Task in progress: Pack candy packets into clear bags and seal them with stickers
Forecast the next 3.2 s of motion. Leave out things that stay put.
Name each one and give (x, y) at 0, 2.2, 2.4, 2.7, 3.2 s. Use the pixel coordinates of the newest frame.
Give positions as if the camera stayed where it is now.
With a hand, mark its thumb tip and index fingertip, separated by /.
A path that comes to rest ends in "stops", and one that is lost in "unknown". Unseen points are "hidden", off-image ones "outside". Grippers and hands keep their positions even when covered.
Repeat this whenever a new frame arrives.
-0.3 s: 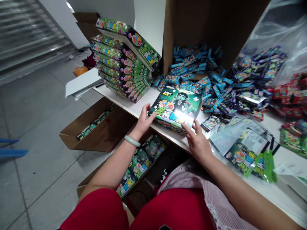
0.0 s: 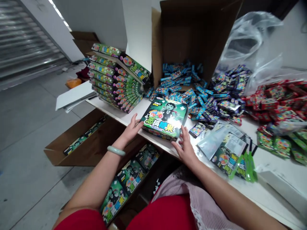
closed green candy display box: (165, 119) hidden hidden (181, 113) (180, 116)
right hand: (173, 141)/(178, 126) outside outside outside/(292, 185) (187, 120)/(187, 109)

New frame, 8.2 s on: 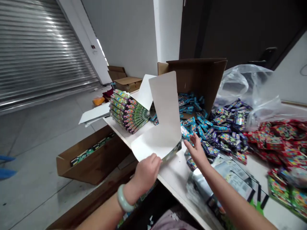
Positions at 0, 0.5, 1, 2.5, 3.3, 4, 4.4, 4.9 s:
open display box with white interior: (159, 135) (176, 137) (167, 134) (163, 128) stops
clear bag with green and black print: hidden hidden hidden (248, 181) (235, 175) (237, 210) (236, 225) (243, 225)
left hand: (159, 162)/(159, 167) (183, 172)/(179, 170) (179, 159)/(180, 155) (234, 181)/(242, 173) (235, 171)/(229, 164) (232, 185)/(227, 165) (227, 192)/(227, 183) (238, 195)/(235, 191)

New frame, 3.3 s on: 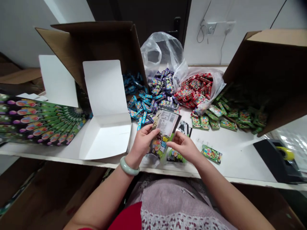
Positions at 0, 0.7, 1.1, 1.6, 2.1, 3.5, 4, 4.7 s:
clear bag with green and black print: (163, 133) (168, 156) (169, 166) (167, 164) (165, 169) (173, 159) (175, 162) (168, 161)
small white label: hidden hidden hidden hidden hidden hidden (195, 143) (170, 139)
left hand: (161, 130)/(160, 126) (162, 141)/(160, 128) (161, 148)/(162, 141) (162, 146)/(161, 145) (162, 146)/(160, 150) (165, 143)/(166, 142) (169, 144)/(169, 144) (167, 144)/(164, 144)
right hand: (167, 142)/(169, 136) (176, 151)/(180, 138) (178, 147)/(177, 143) (176, 147)/(178, 146) (174, 148)/(175, 151) (214, 145)/(214, 146) (198, 138)/(200, 141) (167, 140)/(171, 141)

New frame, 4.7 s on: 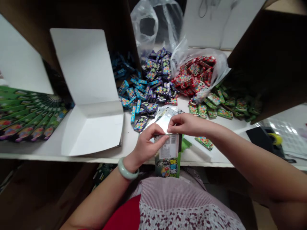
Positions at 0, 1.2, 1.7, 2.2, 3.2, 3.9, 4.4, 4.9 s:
clear bag with green and black print: (168, 155) (158, 130) (161, 131) (165, 132) (166, 135) (162, 133) (152, 131) (152, 127)
green candy packet: (212, 113) (223, 120) (222, 124) (222, 123) (191, 134) hidden hidden hidden
left hand: (167, 137)/(163, 137) (147, 134)/(140, 125) unknown
right hand: (166, 131)/(170, 133) (229, 126)/(227, 123) (228, 125)/(227, 123) (222, 131)/(222, 118) (196, 144)/(182, 124) (178, 134)/(174, 121) (185, 81)/(185, 78) (179, 86)/(181, 82)

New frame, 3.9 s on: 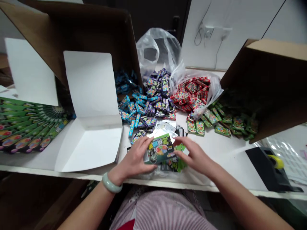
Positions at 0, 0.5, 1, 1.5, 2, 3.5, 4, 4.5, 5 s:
clear bag with green and black print: (159, 149) (150, 146) (150, 142) (148, 143) (151, 143) (157, 150) (147, 152) (148, 152) (141, 141)
red candy packet: hidden hidden (180, 100) (181, 111) (177, 134) hidden hidden hidden hidden
purple candy packet: hidden hidden hidden hidden hidden (146, 122) (142, 122) (141, 124) (165, 132)
left hand: (155, 163)/(156, 137) (144, 157)/(144, 134) (144, 153)/(143, 131) (145, 153)/(142, 131) (148, 158)/(144, 133) (155, 166)/(152, 137) (145, 174)/(138, 141) (144, 175)/(137, 142) (143, 156)/(134, 133)
right hand: (175, 152)/(172, 138) (184, 97)/(184, 95) (179, 102)/(180, 98) (181, 107)/(180, 110) (172, 131)/(173, 121) (174, 146)/(168, 135) (142, 125)/(147, 123) (142, 128)/(145, 123) (169, 129)/(166, 121)

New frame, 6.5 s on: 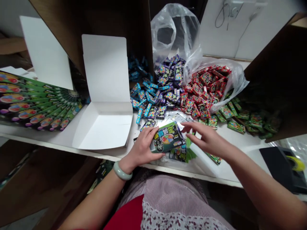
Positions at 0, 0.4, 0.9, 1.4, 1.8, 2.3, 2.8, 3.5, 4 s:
clear bag with green and black print: (167, 138) (164, 146) (157, 143) (154, 141) (151, 137) (161, 135) (169, 142) (170, 142) (174, 161)
blue candy packet: hidden (149, 114) (147, 110) (163, 114) (184, 120) (179, 128) (191, 143) hidden hidden
left hand: (164, 154)/(161, 128) (158, 169)/(152, 132) (153, 166)/(145, 131) (150, 160)/(143, 129) (152, 154)/(145, 128) (158, 152)/(153, 126) (165, 158)/(164, 129) (172, 154)/(164, 130) (170, 155)/(168, 135)
right hand: (187, 138)/(178, 126) (152, 112)/(153, 109) (146, 111)/(150, 104) (164, 112)/(165, 107) (177, 123)/(180, 114) (181, 139)/(175, 121) (197, 153)/(182, 134) (186, 140)/(187, 128) (188, 145)/(184, 140)

